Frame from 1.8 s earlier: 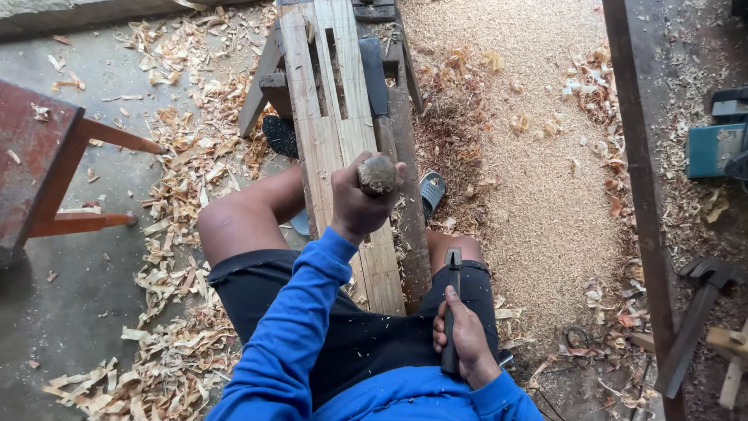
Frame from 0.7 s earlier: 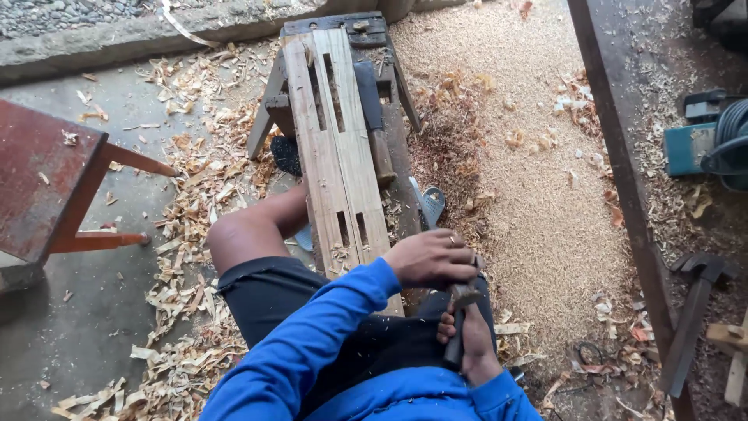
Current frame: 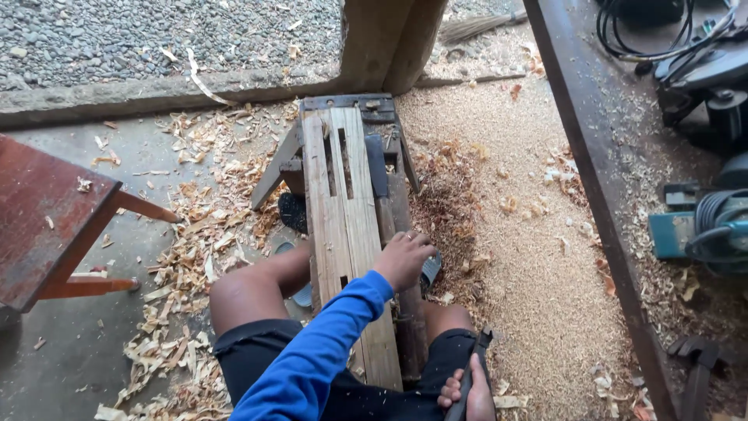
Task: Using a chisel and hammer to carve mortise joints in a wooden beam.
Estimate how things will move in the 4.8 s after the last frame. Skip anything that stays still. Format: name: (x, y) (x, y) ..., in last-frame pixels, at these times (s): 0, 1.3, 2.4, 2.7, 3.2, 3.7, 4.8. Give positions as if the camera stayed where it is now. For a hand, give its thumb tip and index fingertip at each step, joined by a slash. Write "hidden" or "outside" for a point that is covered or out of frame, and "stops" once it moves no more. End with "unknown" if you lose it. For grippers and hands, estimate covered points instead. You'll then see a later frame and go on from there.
claw hammer with dark handle: (470, 372) (465, 354) (496, 325) (391, 315) (393, 318) (401, 308) (435, 332)
wide chisel with wooden handle: (381, 193) (346, 279) (365, 285) (360, 284) (363, 295) (367, 288) (348, 301)
left hand: (424, 269)/(430, 259) (353, 269)/(358, 253) (389, 285)/(375, 271) (387, 283)/(380, 275) (395, 294)/(385, 280) (395, 293)/(388, 276) (377, 294)/(346, 281)
right hand: (479, 354)/(462, 374) (473, 333)/(457, 355) (484, 370)/(472, 339) (396, 343)/(403, 322) (404, 348)/(419, 326) (404, 342)/(415, 322) (435, 363)/(431, 366)

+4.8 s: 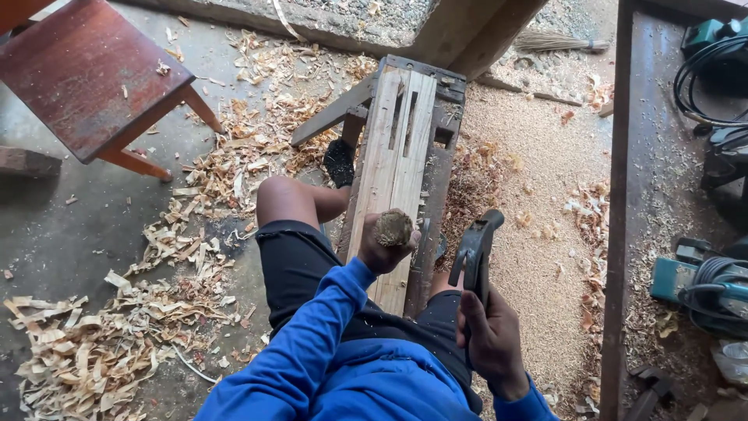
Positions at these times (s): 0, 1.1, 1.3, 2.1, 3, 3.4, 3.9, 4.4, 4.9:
claw hammer with dark handle: (475, 271) (468, 230) (637, 329) (494, 348) (476, 362) (477, 369) (501, 317) (490, 236) (487, 290)
wide chisel with wooden handle: (390, 234) (404, 235) (409, 232) (391, 230) (432, 220) (424, 228) (431, 225) (418, 220) (402, 307)
left hand: (417, 237)/(394, 215) (432, 242)/(427, 229) (432, 237)/(432, 225) (404, 244)/(394, 244) (453, 230)/(441, 226) (442, 230)/(416, 211) (454, 229)/(445, 220) (443, 224)/(437, 212) (422, 330)/(413, 320)
right hand: (469, 294)/(458, 303) (469, 270)/(483, 268) (577, 322)/(543, 283) (490, 354)/(478, 368) (476, 361)/(461, 376) (478, 366)/(462, 380) (499, 327)/(482, 335) (487, 278)/(502, 274) (471, 309)/(466, 315)

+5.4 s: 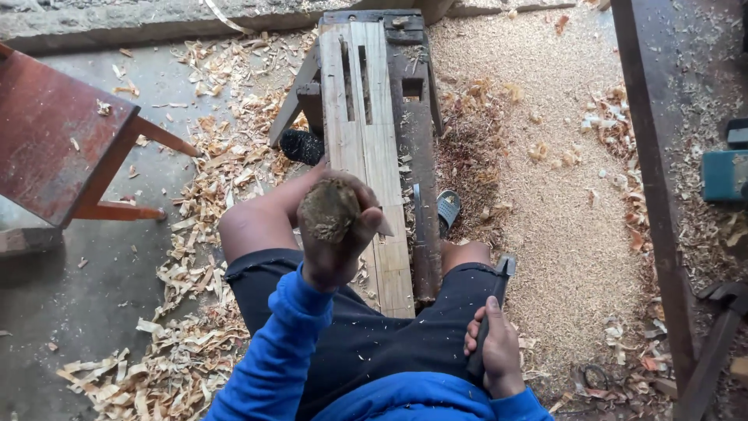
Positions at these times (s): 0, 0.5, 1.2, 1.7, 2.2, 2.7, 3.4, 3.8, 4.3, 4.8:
claw hammer with dark handle: (491, 313) (490, 301) (487, 298) (486, 306) (488, 313) (487, 309) (489, 310) (483, 309) (378, 232) (389, 221)
narrow chisel with wooden handle: (421, 242) (421, 242) (421, 242) (421, 242) (422, 250) (421, 249) (337, 212) (347, 225) (352, 224) (358, 224)
wide chisel with wooden handle: (345, 214) (387, 157) (420, 110) (420, 115) (414, 119) stops
left hand: (381, 212)/(366, 200) (389, 191)/(346, 139) (414, 165)/(420, 165) (417, 180)/(426, 175) (421, 306)/(439, 285) (436, 281)/(448, 274) (361, 189)/(351, 197) (377, 199)/(364, 206) (370, 191)/(368, 191) (393, 195)/(383, 191)
right hand: (494, 302)/(477, 316) (491, 291)/(475, 307) (493, 287)/(475, 304) (493, 295)/(474, 312) (496, 296)/(477, 314) (497, 293)/(477, 311) (498, 295)/(479, 313) (487, 295)/(472, 314) (384, 268)/(406, 245) (396, 250)/(414, 231)

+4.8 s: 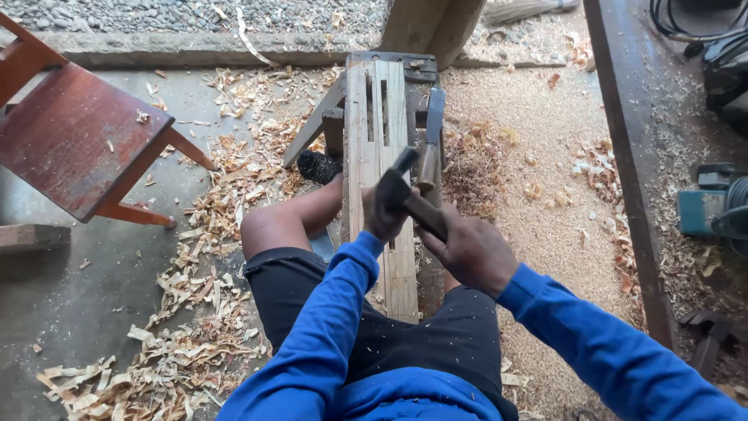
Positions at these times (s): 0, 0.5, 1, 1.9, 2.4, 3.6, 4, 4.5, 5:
claw hammer with dark handle: (418, 208) (426, 224) (485, 288) (472, 292) (420, 179) (494, 260) (475, 248) (466, 225) (460, 126)
narrow chisel with wooden handle: (383, 216) (391, 228) (395, 169) (394, 200) (396, 198) (386, 165) (387, 148) (378, 168) (393, 169)
left hand: (416, 194)/(406, 190) (419, 220)/(411, 211) (418, 124)/(408, 136) (421, 181)/(408, 191) (420, 166)/(415, 171) (406, 132)/(396, 132) (400, 137)/(384, 123) (402, 149)/(394, 149) (414, 151)/(404, 147)
right hand: (423, 234)/(440, 219) (426, 245)/(441, 238) (474, 301)/(470, 319) (465, 304)/(462, 322) (426, 203)/(448, 198) (491, 268)/(485, 286) (472, 257)/(467, 275) (465, 233)/(458, 250) (456, 154)/(461, 152)

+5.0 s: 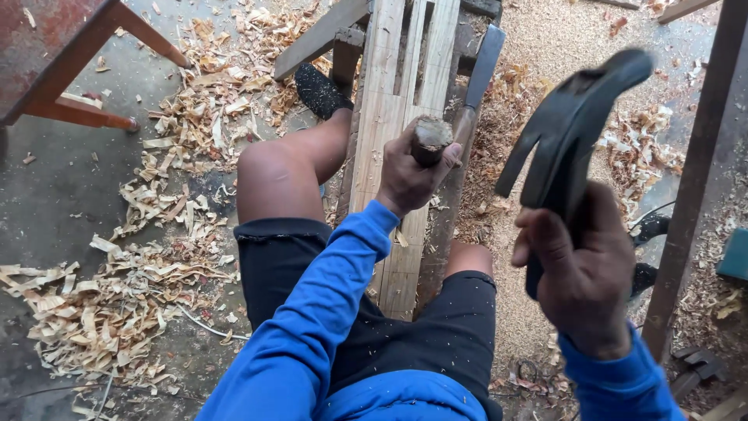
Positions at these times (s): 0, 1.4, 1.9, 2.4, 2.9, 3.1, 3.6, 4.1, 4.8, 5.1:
claw hammer with dark handle: (561, 170) (563, 41) (491, 42) (458, 117) (462, 86) (531, 24) (463, 154) (502, 311) (474, 350) (467, 344)
narrow chisel with wooden handle: (423, 161) (403, 127) (415, 137) (409, 156) (410, 149) (414, 154) (411, 175) (425, 235) (424, 243) (419, 246)
left hand: (458, 148)/(445, 136) (435, 117)/(423, 116) (444, 123)/(436, 113) (441, 128)/(434, 117) (438, 138)/(431, 134) (440, 141)/(432, 139) (440, 169)/(433, 168) (460, 271)/(467, 251) (476, 242)/(449, 243) (465, 245)/(441, 243)
right hand: (546, 218)/(545, 201) (553, 81)/(539, 86) (477, 88)/(500, 77) (450, 136)/(470, 137) (462, 110)/(482, 119) (492, 38)/(497, 41) (450, 175)/(472, 187) (493, 318)/(487, 328) (466, 349)/(460, 363) (458, 347)/(452, 359)

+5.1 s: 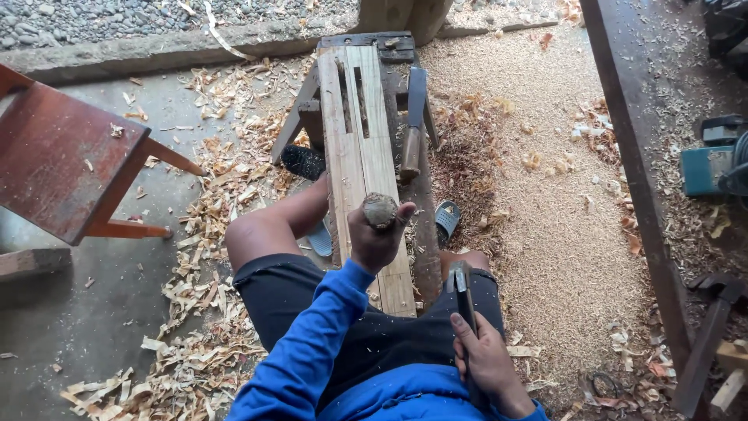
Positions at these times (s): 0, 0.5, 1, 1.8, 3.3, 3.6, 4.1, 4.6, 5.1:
claw hammer with dark handle: (465, 313) (460, 312) (527, 234) (500, 217) (479, 288) (494, 299) (480, 300) (486, 302) (478, 299)
narrow chisel with wooden handle: (378, 222) (387, 225) (369, 217) (379, 230) (394, 283) (399, 273) (337, 188) (355, 190) (364, 225)
left hand: (411, 208)/(396, 216) (420, 216)/(405, 218) (404, 202)/(392, 208) (412, 215)/(401, 218) (430, 298)/(414, 300) (421, 295)/(422, 284) (388, 221)/(382, 197) (389, 166)/(371, 169) (396, 209)/(385, 217)
right hand: (455, 317)/(458, 334) (452, 314)/(452, 331) (512, 278)/(500, 260) (491, 276)/(478, 267) (473, 296)/(461, 299) (489, 304)/(479, 314) (477, 297)/(468, 311) (486, 291)/(475, 305) (477, 292)/(468, 307)

